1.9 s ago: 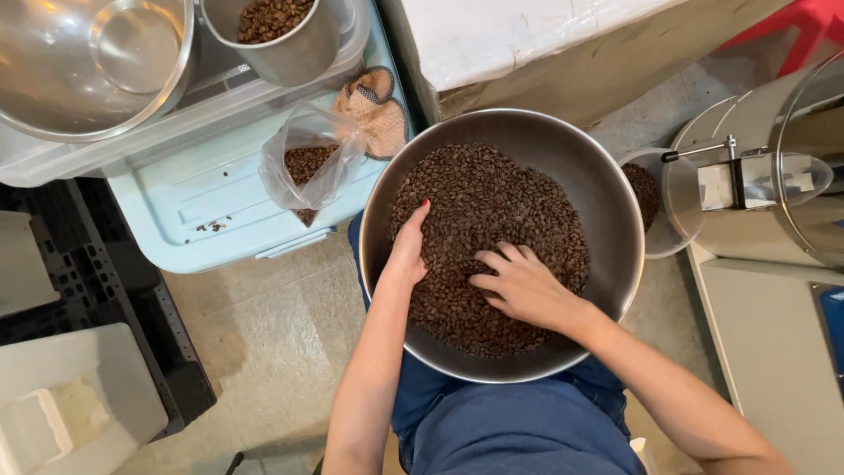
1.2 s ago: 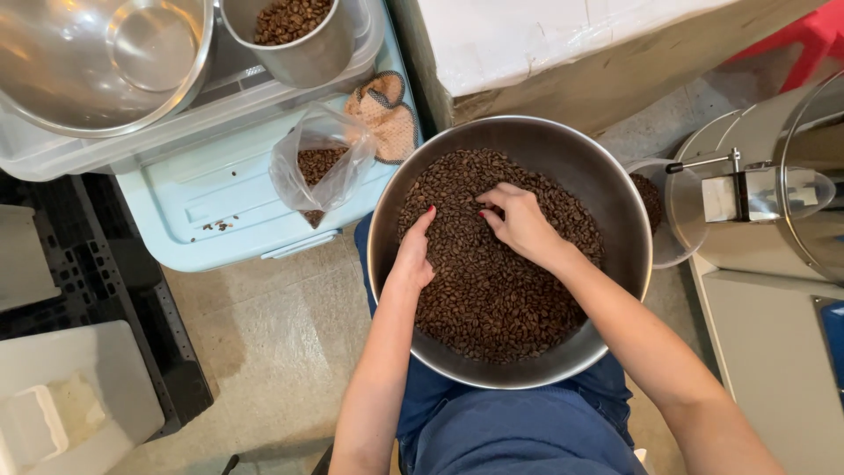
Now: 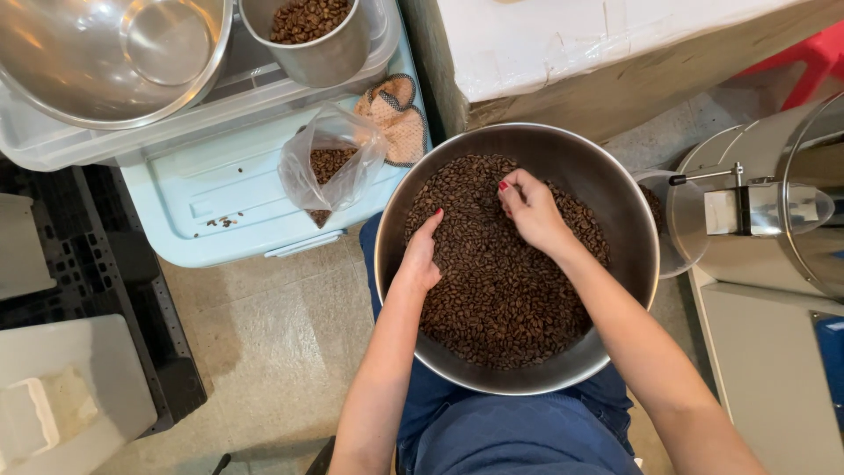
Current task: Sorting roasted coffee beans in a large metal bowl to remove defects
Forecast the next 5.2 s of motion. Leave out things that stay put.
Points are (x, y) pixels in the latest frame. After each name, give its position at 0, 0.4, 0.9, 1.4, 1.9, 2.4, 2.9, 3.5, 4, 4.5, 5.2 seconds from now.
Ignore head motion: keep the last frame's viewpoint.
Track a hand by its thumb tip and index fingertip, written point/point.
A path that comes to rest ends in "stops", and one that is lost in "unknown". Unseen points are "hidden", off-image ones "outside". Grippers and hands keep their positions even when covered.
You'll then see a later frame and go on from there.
right hand: (505, 189)/(496, 190) (493, 202)/(486, 195) (514, 192)/(499, 192) (478, 225)/(468, 221) (480, 226)/(465, 227) (465, 233)/(455, 226) (499, 213)/(482, 222) (489, 213)/(479, 209) (480, 216)/(475, 213) (468, 229)/(456, 221) (463, 229)/(459, 228)

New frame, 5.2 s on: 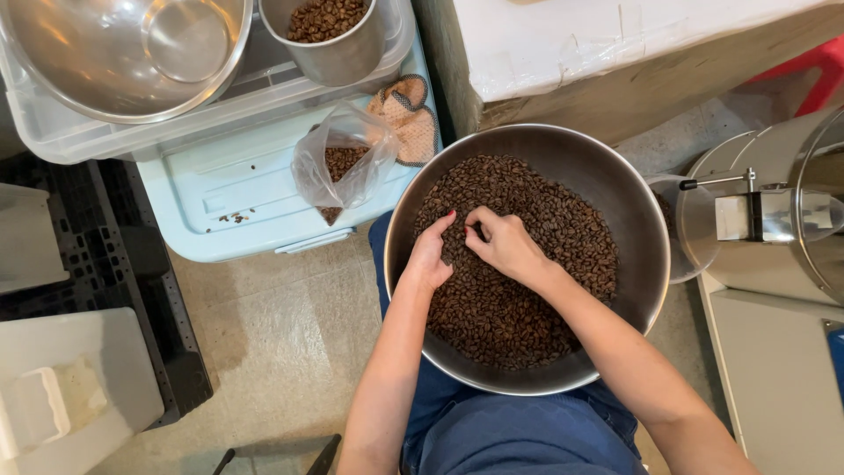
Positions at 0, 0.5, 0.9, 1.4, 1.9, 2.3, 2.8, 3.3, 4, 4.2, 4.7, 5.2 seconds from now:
clear plastic bag of coffee beans: (342, 161) (342, 161) (342, 161) (342, 161) (342, 161) (342, 161) (342, 161) (342, 161) (342, 161) (342, 161) (337, 169) (325, 166)
left hand: (454, 210)/(469, 215) (456, 211)/(471, 217) (459, 210)/(473, 215) (456, 211)/(472, 214) (458, 209)/(486, 207) (460, 211)/(481, 205) (454, 234)/(462, 218) (429, 282)/(428, 270) (409, 299)/(402, 283) (427, 284)/(408, 266) (462, 274)/(448, 255) (460, 261)/(449, 242)
right hand: (471, 229)/(467, 228) (520, 219)/(509, 234) (501, 244)/(488, 240) (505, 229)/(499, 232) (501, 234)/(484, 231) (475, 233)/(464, 226) (489, 231)/(480, 241) (453, 247)/(454, 259) (452, 257)/(452, 265) (469, 253)/(465, 261) (365, 150)/(353, 153) (309, 171)/(286, 125)

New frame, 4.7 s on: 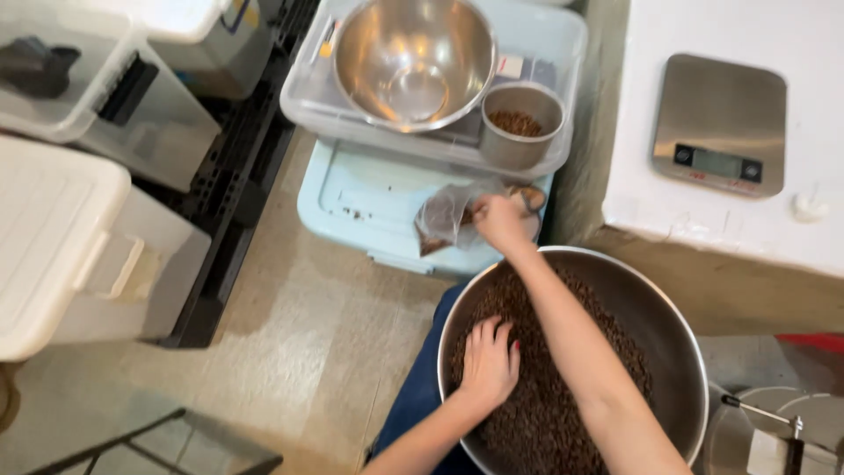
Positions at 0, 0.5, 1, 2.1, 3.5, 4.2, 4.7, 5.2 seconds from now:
left hand: (514, 345)/(509, 324) (518, 333)/(515, 314) (534, 332)/(496, 312) (535, 305)/(543, 318) stops
right hand: (483, 216)/(472, 213) (444, 205)/(447, 169) (639, 356)/(653, 355) (591, 339)/(589, 324) (575, 348)/(563, 336) (597, 352)/(580, 340) (571, 314)/(571, 305) (607, 309)/(593, 302)

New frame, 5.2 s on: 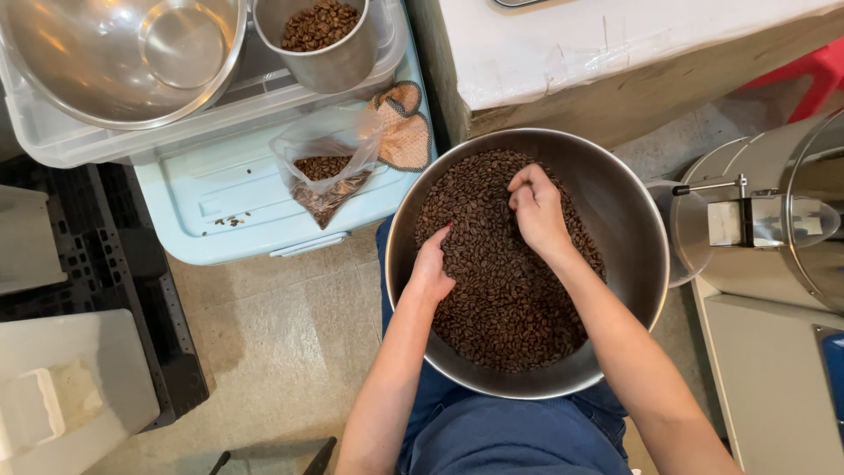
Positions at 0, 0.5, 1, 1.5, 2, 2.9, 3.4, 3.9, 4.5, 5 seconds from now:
right hand: (527, 186)/(511, 185) (494, 178)/(489, 169) (536, 192)/(516, 201) (496, 211)/(486, 203) (528, 198)/(526, 202) (523, 266)/(510, 259) (542, 260)/(525, 268) (514, 272)/(505, 266) (541, 240)/(528, 235) (524, 225)/(517, 225)

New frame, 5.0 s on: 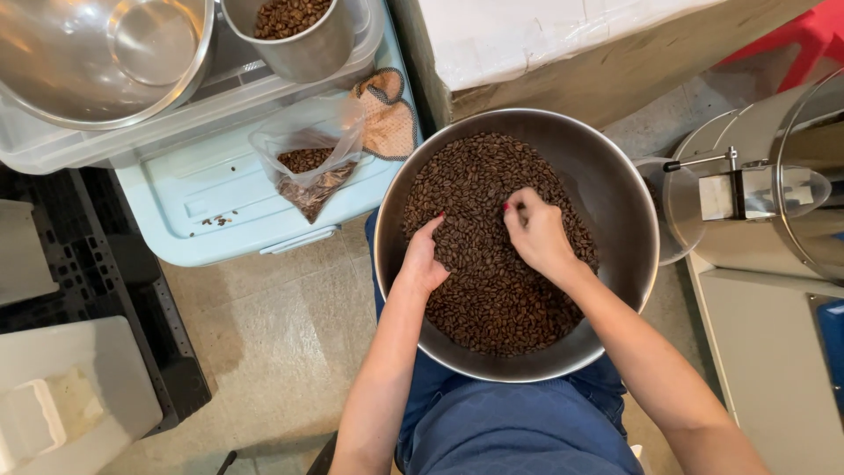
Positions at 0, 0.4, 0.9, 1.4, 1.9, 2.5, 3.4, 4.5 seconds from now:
right hand: (513, 208)/(506, 209) (509, 221)/(492, 221) (483, 225)/(475, 223) (478, 231)/(468, 223) (509, 225)/(497, 239) (480, 248)/(475, 248) (462, 254)/(455, 246) (473, 253)/(465, 250)

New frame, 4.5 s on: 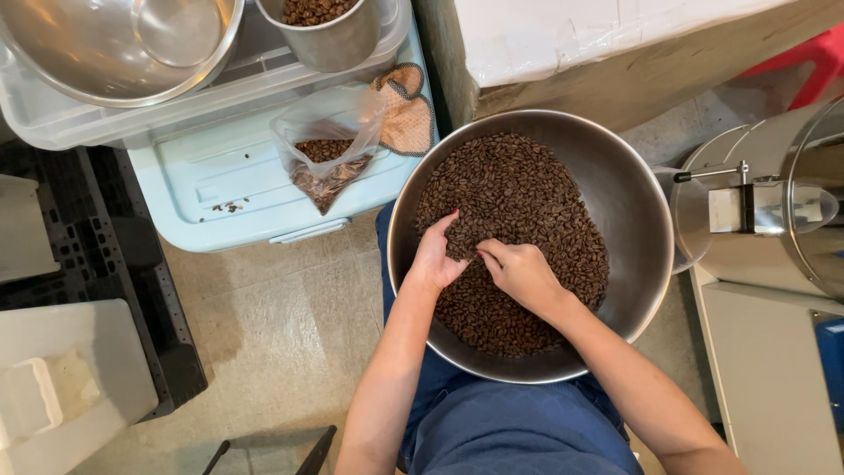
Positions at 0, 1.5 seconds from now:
right hand: (485, 252)/(477, 249) (507, 253)/(508, 246)

